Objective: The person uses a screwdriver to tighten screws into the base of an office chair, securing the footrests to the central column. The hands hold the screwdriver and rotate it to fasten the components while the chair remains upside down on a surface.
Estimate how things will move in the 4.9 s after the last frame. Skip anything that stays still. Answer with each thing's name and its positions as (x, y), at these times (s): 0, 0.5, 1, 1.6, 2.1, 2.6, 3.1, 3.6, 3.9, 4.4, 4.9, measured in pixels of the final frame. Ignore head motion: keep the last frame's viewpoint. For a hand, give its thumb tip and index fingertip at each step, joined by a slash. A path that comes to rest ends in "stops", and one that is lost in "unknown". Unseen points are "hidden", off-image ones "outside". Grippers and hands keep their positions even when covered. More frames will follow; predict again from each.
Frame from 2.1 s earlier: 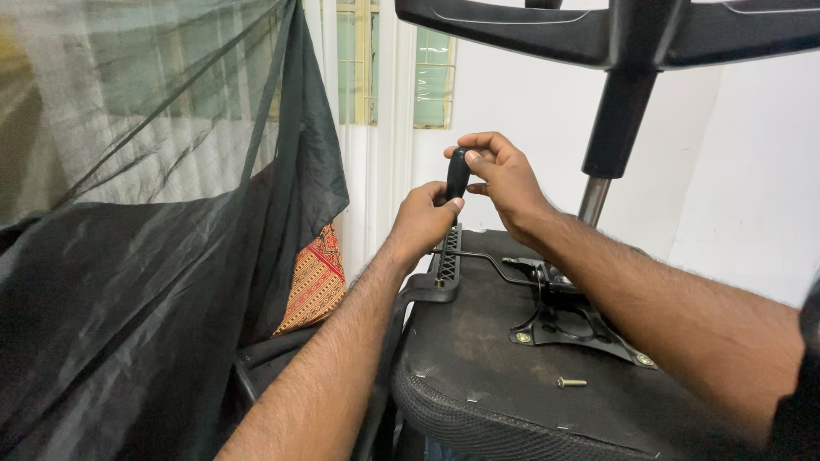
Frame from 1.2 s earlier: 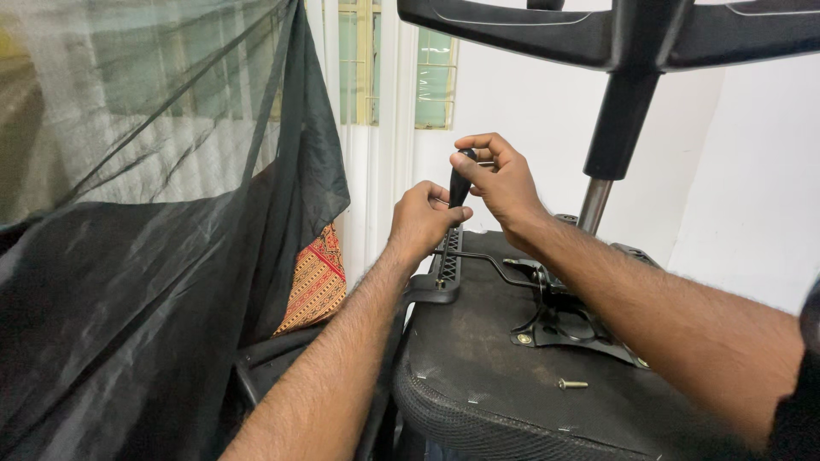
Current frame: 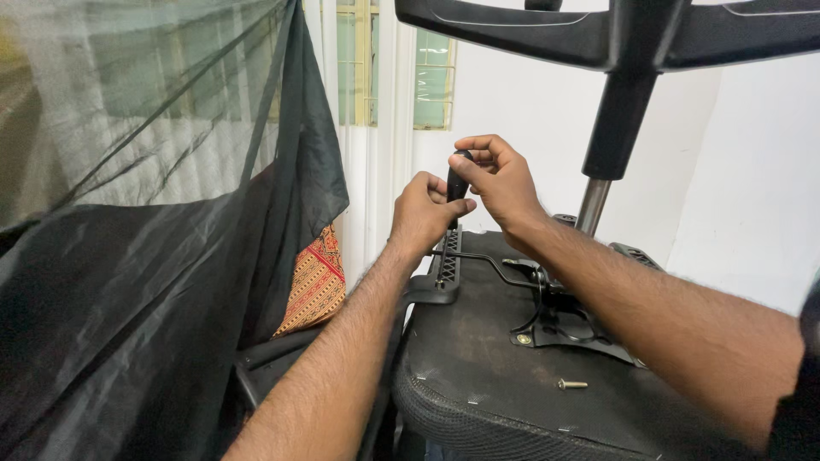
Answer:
black-handled screwdriver: (454, 201) (457, 201) (457, 202) (458, 201) (472, 207) (539, 230) (639, 261) (717, 339) (732, 380) (729, 311) hidden
brass-colored screw: (438, 283) (438, 283) (438, 283) (438, 283) (465, 277) (490, 271) (515, 265) (576, 365) (564, 381) (559, 375) (559, 375)
left hand: (470, 206)/(446, 196) (470, 195)/(453, 191) (465, 196)/(460, 188) (464, 204)/(457, 199) (469, 253)/(451, 241) (439, 280)/(431, 276) (506, 249)/(504, 258) (578, 345)/(559, 350) (568, 342)/(554, 348) (429, 324)/(403, 310) (443, 341)/(377, 341)
right hand: (455, 159)/(456, 150) (463, 154)/(462, 149) (474, 156)/(465, 146) (467, 159)/(465, 146) (480, 168)/(482, 159) (558, 186)/(555, 181) (671, 207)/(657, 207) (692, 265)/(663, 269) (653, 305)/(640, 306) (703, 317)/(708, 316) (738, 352)/(751, 373)

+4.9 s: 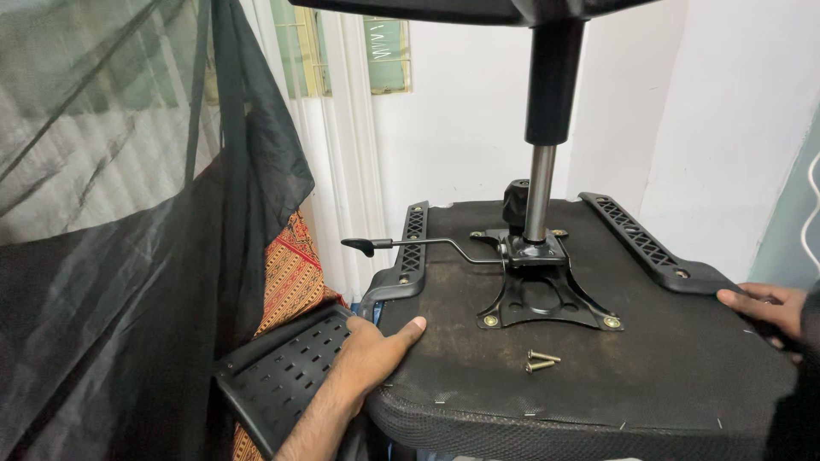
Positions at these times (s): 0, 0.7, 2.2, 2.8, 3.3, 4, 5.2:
black-handled screwdriver: hidden hidden hidden (662, 182) (627, 162) (612, 167) (610, 154)
black office chair: (537, 284) (532, 262) (533, 267) (565, 296) stops
left hand: (420, 323)/(355, 330) (406, 281)/(364, 296) (401, 299)/(353, 306) (604, 207)/(589, 231) (610, 186)/(604, 192) (613, 188)/(604, 190) (618, 163)/(611, 163)
right hand: (719, 294)/(733, 312) (717, 286)/(721, 306) (741, 231)/(739, 223) (659, 149)/(661, 128) (628, 131)/(638, 109) (612, 138)/(622, 120) (614, 134)/(614, 122)

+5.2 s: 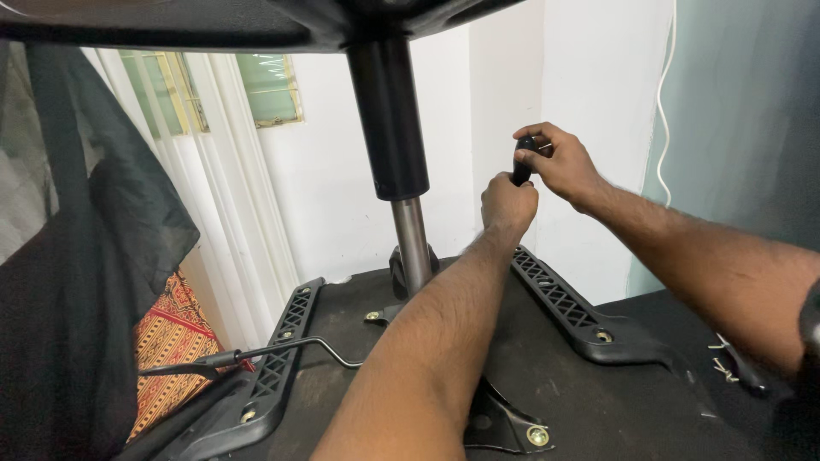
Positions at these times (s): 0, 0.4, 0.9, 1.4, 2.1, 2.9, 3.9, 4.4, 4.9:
black-handled screwdriver: (520, 177) (519, 173) (520, 193) stops
left hand: (530, 186)/(523, 186) (526, 169)/(521, 178) (537, 167)/(523, 181) (530, 163)/(519, 168) (537, 165)/(508, 164) (533, 168)/(517, 176) (543, 171)/(514, 174) (526, 161)/(520, 172) (531, 167)/(499, 165)

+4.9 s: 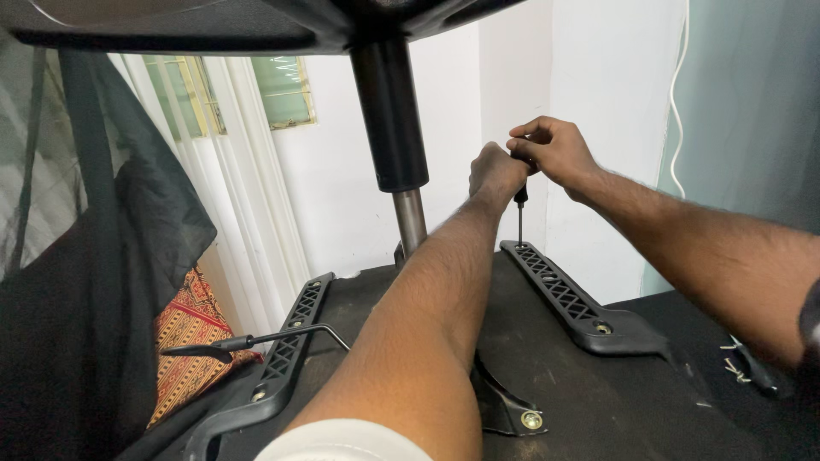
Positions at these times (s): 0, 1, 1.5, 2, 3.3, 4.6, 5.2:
left hand: (536, 164)/(505, 164) (538, 164)/(516, 167) (538, 169)/(517, 173) (526, 164)/(522, 174) (535, 167)/(507, 166) (530, 161)/(523, 171) (530, 159)/(524, 172)

